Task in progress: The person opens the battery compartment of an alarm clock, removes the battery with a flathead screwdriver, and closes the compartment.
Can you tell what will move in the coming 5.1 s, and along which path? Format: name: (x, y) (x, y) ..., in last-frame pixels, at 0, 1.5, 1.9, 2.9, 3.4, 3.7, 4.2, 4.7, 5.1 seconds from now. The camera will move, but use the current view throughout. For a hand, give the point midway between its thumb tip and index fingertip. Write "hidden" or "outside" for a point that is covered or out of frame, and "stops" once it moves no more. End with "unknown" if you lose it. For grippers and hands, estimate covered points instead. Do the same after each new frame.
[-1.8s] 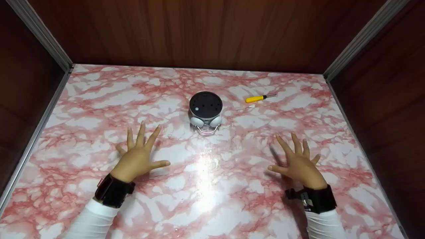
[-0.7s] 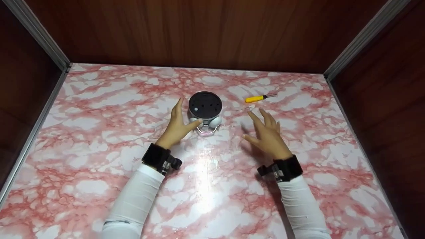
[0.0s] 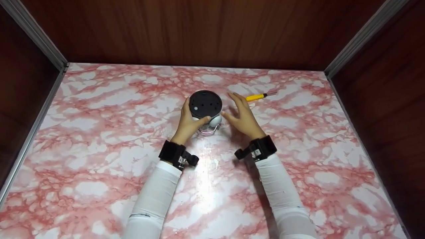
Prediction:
right hand: (228, 100) (213, 95) (213, 95) stops

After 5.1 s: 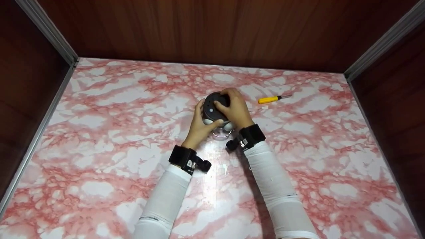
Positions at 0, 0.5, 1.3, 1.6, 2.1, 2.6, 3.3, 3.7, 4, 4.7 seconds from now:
black battery cover: hidden hidden hidden hidden (222, 97) (221, 97) (221, 96) (224, 94) (232, 93) (254, 94)
right hand: (221, 96) (221, 96) (222, 95) (223, 93) (224, 92) (223, 93) (223, 93) (227, 91) (235, 91) (260, 89)

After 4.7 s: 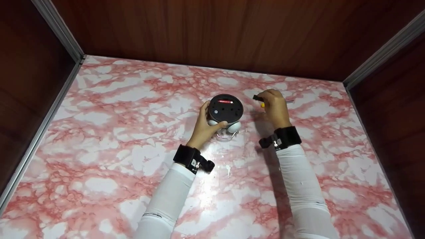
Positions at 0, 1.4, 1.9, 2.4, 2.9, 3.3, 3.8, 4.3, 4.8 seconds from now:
black battery cover: (258, 98) (284, 110) (290, 112) (293, 114) stops
right hand: (264, 94) (286, 107) (290, 111) (293, 112) (299, 113) stops

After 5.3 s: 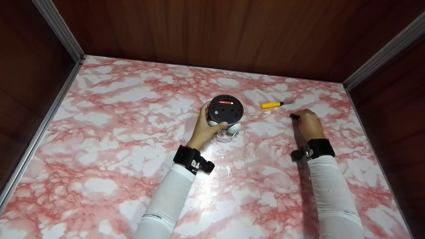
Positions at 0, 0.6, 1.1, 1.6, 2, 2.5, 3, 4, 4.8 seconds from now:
yellow-handled screwdriver: (277, 104) (277, 104) (277, 104) (277, 104) (273, 106) (273, 107) (274, 107) (271, 100) (269, 96)
right hand: (298, 115) (288, 109) (280, 102) (272, 101) (267, 103) (268, 107) (268, 107) (268, 96) (286, 85)

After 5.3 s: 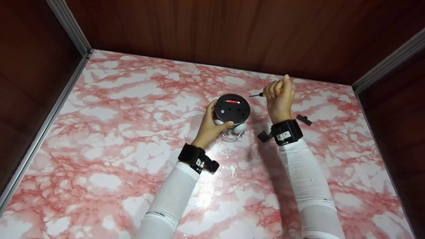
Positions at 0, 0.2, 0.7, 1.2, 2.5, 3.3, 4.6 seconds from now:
yellow-handled screwdriver: (266, 94) (262, 94) (255, 96) (252, 96) (248, 94) (254, 97) (261, 102)
right hand: (287, 84) (282, 85) (270, 85) (264, 86) (258, 78) (268, 87) (285, 95)

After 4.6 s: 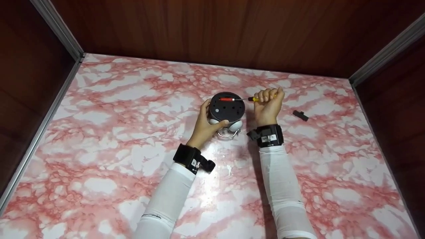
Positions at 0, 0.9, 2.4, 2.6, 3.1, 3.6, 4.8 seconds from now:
yellow-handled screwdriver: (256, 99) (257, 97) (271, 97) (275, 95) (280, 93) hidden (276, 100)
right hand: (279, 91) (281, 89) (294, 87) (295, 86) (290, 84) (282, 88) (271, 99)

